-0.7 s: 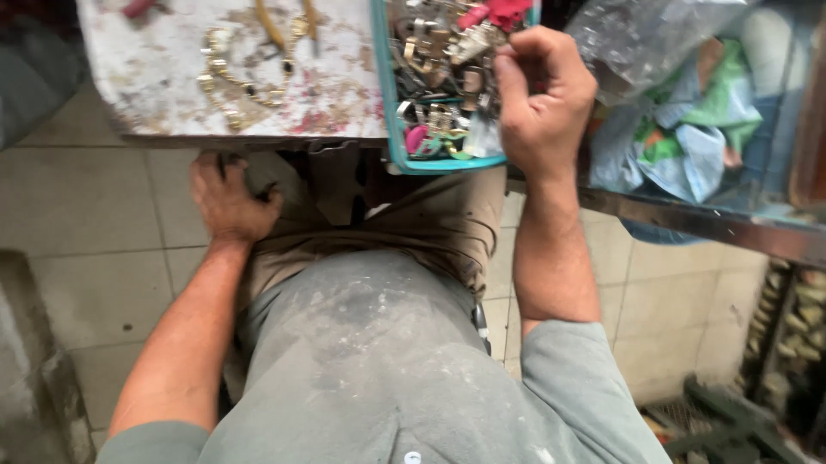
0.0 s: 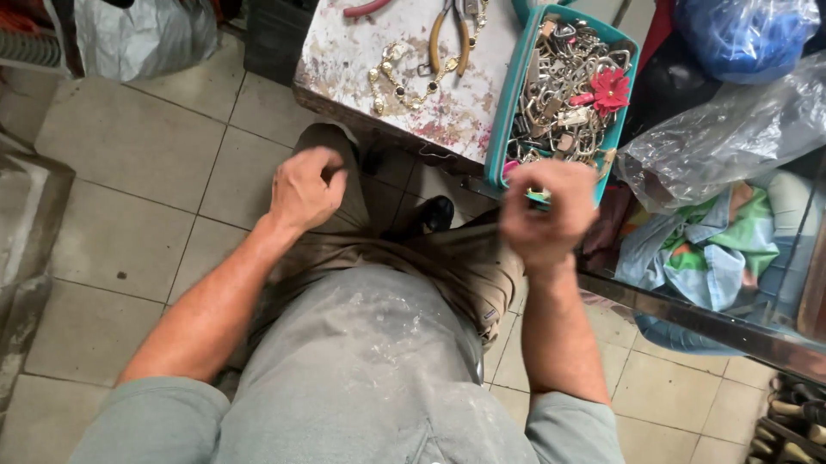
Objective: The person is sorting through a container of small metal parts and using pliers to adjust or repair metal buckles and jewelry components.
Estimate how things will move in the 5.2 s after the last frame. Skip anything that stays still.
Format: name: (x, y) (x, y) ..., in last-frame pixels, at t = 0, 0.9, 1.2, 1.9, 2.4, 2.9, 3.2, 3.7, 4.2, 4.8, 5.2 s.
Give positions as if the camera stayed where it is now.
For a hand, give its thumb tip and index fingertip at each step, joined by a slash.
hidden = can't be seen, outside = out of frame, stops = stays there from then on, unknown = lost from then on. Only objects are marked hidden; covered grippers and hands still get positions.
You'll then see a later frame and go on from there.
gold chain with round ornaments: (407, 90) (403, 84) (405, 85) (412, 89) (380, 109) (362, 115) (387, 118) (399, 143) (398, 150) stops
left hand: (343, 172)/(342, 163) (384, 62)/(383, 48) (384, 68)/(385, 55) (373, 91)/(361, 79) (340, 84)/(331, 74) (341, 98)/(333, 84) (335, 116)/(330, 93) (376, 142)/(383, 141) (371, 151)/(378, 155) (375, 149)/(377, 160) (378, 148)/(377, 162)
right hand: (518, 165)/(514, 175) (421, 48)/(454, 44) (421, 35)/(437, 42) (398, 144)/(423, 94) (404, 117)/(407, 84) (369, 132)/(377, 90) (420, 121)/(429, 92) (414, 147)/(425, 125) (414, 149)/(427, 128) (393, 157)/(393, 145) (409, 140)/(401, 139)

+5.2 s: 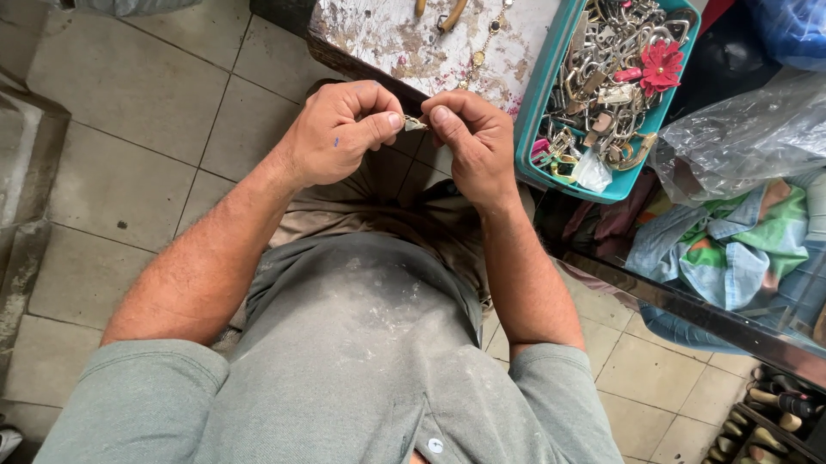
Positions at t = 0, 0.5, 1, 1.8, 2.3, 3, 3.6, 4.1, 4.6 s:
gold chain with round ornaments: (416, 122) (413, 118) (414, 115) (414, 111) (426, 116) (414, 56) (371, 31) (374, 69) (375, 80)
left hand: (398, 117)/(396, 132) (390, 102)/(402, 124) (386, 102)/(402, 123) (396, 113)/(404, 121) (393, 115)/(392, 119) (333, 119)/(328, 134) (271, 103)/(266, 107) (257, 139)/(251, 144) (245, 155)/(239, 158)
right hand: (434, 110)/(425, 109) (423, 115)/(423, 114) (427, 112)/(425, 114) (425, 109)/(424, 107) (425, 123)/(432, 97) outside outside outside outside

